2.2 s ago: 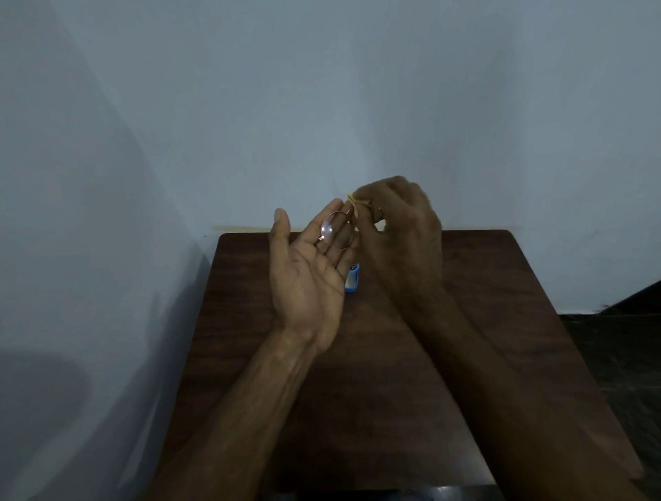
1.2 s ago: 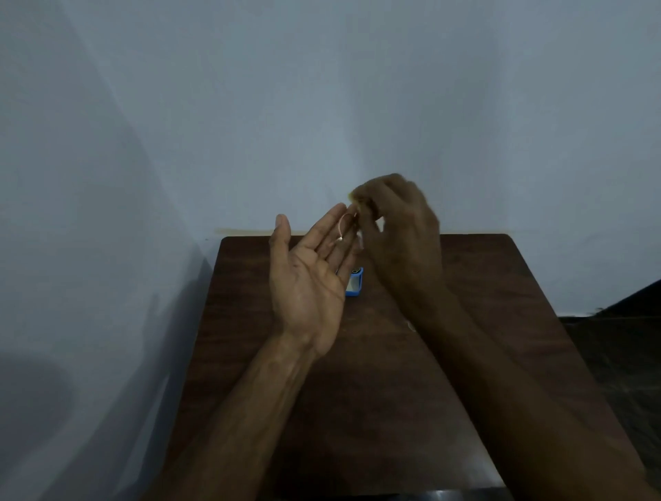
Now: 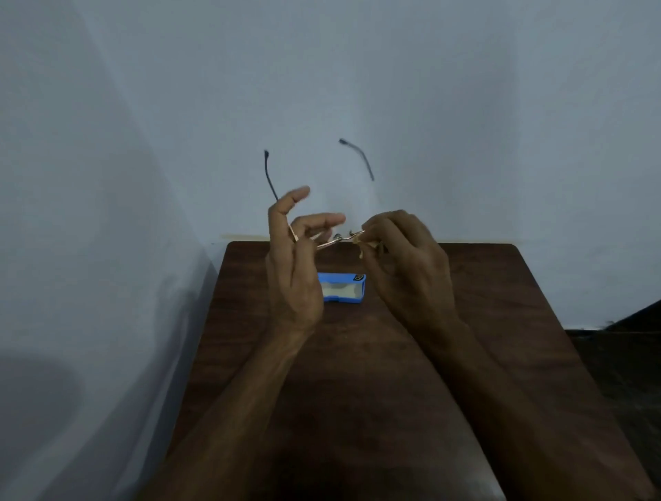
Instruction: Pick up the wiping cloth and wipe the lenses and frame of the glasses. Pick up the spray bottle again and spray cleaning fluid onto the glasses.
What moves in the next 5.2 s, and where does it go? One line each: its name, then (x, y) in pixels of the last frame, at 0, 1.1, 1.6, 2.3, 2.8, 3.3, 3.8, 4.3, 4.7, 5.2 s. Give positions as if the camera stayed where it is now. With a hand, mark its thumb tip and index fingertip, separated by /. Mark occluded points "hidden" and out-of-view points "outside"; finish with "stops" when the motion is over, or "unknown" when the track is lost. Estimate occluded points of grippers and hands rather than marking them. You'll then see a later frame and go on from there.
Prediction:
wire-rimmed glasses: (342, 239) (366, 250) (350, 262) (367, 298) (392, 292) (401, 277) (410, 269) (426, 264) stops
yellow wiping cloth: (362, 243) (352, 245) (368, 309) (380, 367) (391, 360) stops
clear spray bottle with black nozzle: hidden hidden hidden (423, 325) (423, 325) (423, 321) (464, 311) (461, 297) (449, 287) (441, 297)
left hand: (303, 233)/(306, 196) (336, 253)/(324, 236) (322, 265)/(310, 252) (349, 302)/(337, 292) (373, 297)/(361, 287) (376, 285)/(370, 277) (381, 276)/(381, 265) (402, 269)/(393, 259) (409, 275)/(397, 263) (404, 272)/(390, 260)
right hand: (375, 239)/(373, 240) (356, 248)/(357, 243) (369, 299)/(374, 295) (379, 359)/(379, 359) (421, 355)/(422, 352) (414, 322)/(421, 311) (462, 299)/(442, 290) (449, 285)/(444, 245) (439, 285)/(430, 253) (433, 295)/(424, 262)

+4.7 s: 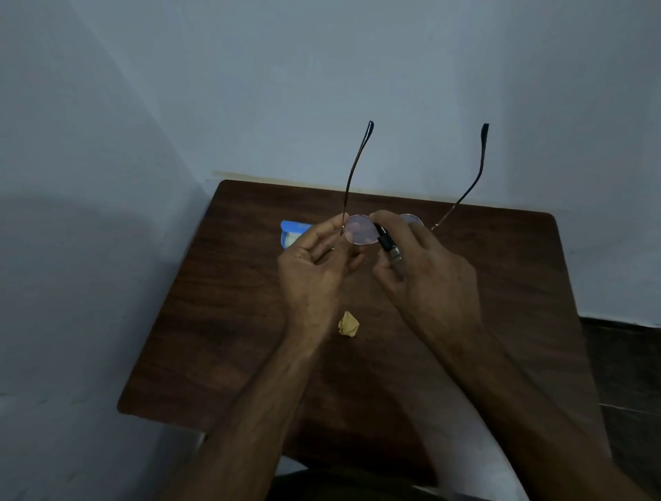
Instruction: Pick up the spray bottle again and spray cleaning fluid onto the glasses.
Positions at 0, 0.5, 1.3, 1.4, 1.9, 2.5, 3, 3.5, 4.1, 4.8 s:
wire-rimmed glasses: (381, 228) (373, 225) (366, 234) (366, 235) (362, 234) (362, 229) (375, 223) (372, 232) (366, 236) (358, 235)
clear spray bottle with black nozzle: (397, 258) (386, 269) (420, 260) (421, 259) (422, 264) (392, 261) (362, 258) (361, 263) (355, 275) (351, 239)
left hand: (350, 237)/(343, 221) (342, 233)/(334, 217) (337, 239)/(328, 224) (337, 238)/(328, 223) (333, 237)/(324, 223) (333, 235)/(325, 221) (339, 240)/(337, 227) (333, 246)/(331, 231) (333, 251)/(330, 238) (329, 257)/(326, 242)
right hand: (381, 254)/(377, 213) (375, 265)/(368, 224) (413, 257)/(415, 217) (415, 255)/(415, 213) (414, 257)/(413, 219) (377, 254)/(388, 216) (346, 251)/(352, 213) (343, 246)/(343, 222) (353, 229)/(351, 209) (355, 190)/(359, 163)

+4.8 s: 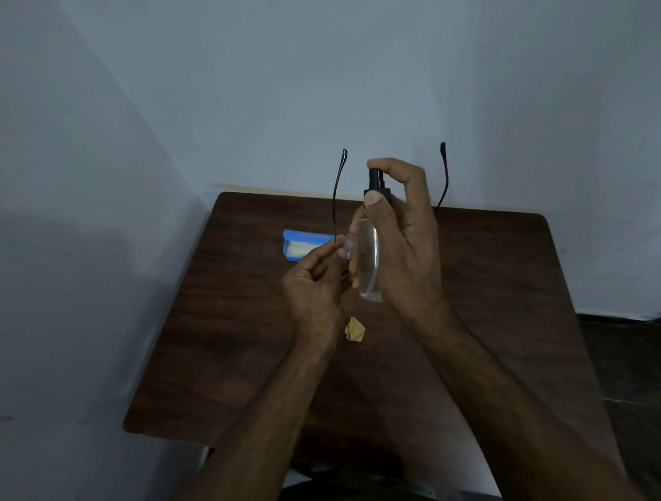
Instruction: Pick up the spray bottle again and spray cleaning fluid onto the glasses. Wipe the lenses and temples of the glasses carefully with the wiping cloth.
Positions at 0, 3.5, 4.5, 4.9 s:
wire-rimmed glasses: (372, 238) (342, 263) (302, 271) (273, 278)
clear spray bottle with black nozzle: (371, 240) (410, 283) (387, 293) (387, 293)
left hand: (344, 260)/(340, 245) (314, 266)/(307, 254) (272, 270)/(266, 265) (242, 277)/(239, 269)
right hand: (376, 192)/(377, 167) (410, 276)/(409, 268) (364, 336)/(367, 331) (348, 335)/(354, 332)

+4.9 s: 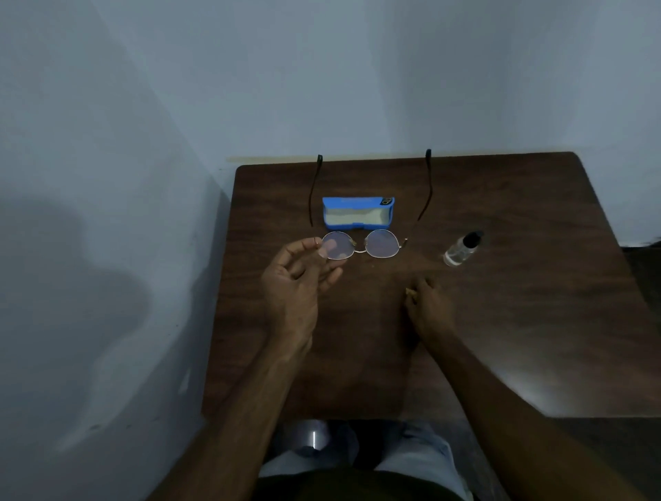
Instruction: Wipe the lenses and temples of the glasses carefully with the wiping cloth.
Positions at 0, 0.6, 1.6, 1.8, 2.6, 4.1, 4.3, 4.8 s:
wire-rimmed glasses: (359, 246) (385, 234) (382, 224) (381, 224) (385, 228) (378, 239) (375, 239) (362, 226)
yellow wiping cloth: (410, 294) (355, 229) (362, 234) (358, 228) (368, 232) (378, 245) (376, 250) (390, 225)
left hand: (327, 249)/(320, 242) (342, 250)/(341, 237) (346, 238)/(345, 233) (343, 238)/(344, 230) (350, 246)/(348, 239) (350, 246)/(342, 244) (344, 245)/(339, 242) (332, 237)/(326, 232)
right hand: (409, 296)/(413, 292) (355, 232)/(357, 232) (371, 238)/(368, 230) (357, 236)/(359, 213) (378, 244)/(378, 200) (372, 250)/(381, 238) (371, 255)/(380, 241) (400, 231)/(393, 216)

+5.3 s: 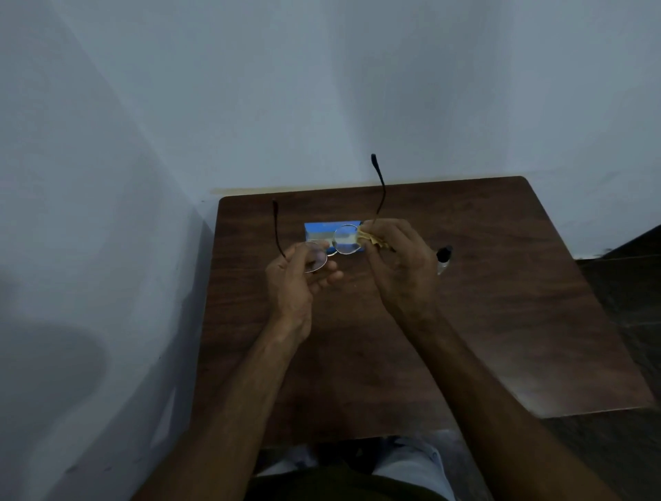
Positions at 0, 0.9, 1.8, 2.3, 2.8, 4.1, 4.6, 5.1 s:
wire-rimmed glasses: (332, 248) (326, 243) (327, 252) (325, 250) (322, 258) (348, 259) (358, 252) (365, 269)
yellow wiping cloth: (369, 239) (356, 237) (350, 244) (337, 247) (344, 257) (360, 255) (364, 259) (370, 273)
left hand: (317, 255)/(327, 254) (331, 247)/(334, 245) (335, 249)/(336, 252) (329, 254)/(335, 250) (328, 258)/(332, 265) (345, 261)/(350, 251) (327, 253)/(349, 251) (331, 270)/(345, 273)
right hand: (367, 241)/(368, 228) (367, 247)/(364, 232) (351, 252)/(357, 234) (338, 259)/(340, 238) (341, 262)/(348, 250) (359, 267)/(363, 236) (361, 265)/(366, 236) (366, 276)/(370, 265)

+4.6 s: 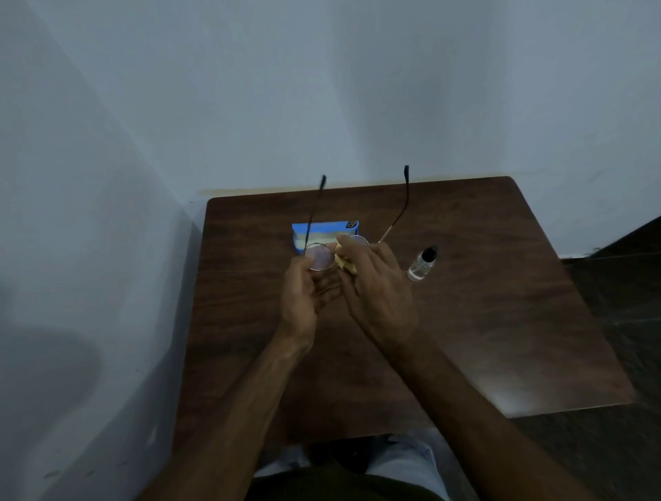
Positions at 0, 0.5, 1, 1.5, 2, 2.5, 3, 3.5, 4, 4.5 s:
wire-rimmed glasses: (339, 254) (347, 271) (351, 268) (358, 268) (346, 271) (348, 273) (332, 270) (331, 271) (332, 265) (333, 262)
yellow wiping cloth: (344, 261) (350, 275) (330, 272) (335, 271) (330, 290) (345, 277) (346, 278) (349, 260) (353, 250) (354, 246)
left hand: (307, 255)/(331, 253) (313, 272)/(327, 274) (323, 272)/(344, 272) (321, 273)/(341, 274) (320, 272)/(341, 272) (316, 274)/(339, 278) (297, 268)/(324, 273) (295, 264)/(322, 272) (299, 263)/(327, 270) (300, 258)/(328, 268)
right hand: (341, 267)/(346, 238) (346, 278)/(350, 267) (338, 291)/(334, 275) (338, 281)/(340, 251) (329, 299)/(325, 276) (348, 289)/(348, 263) (354, 276)/(354, 267) (361, 275)/(352, 256) (363, 253)/(365, 246) (359, 249)/(370, 247)

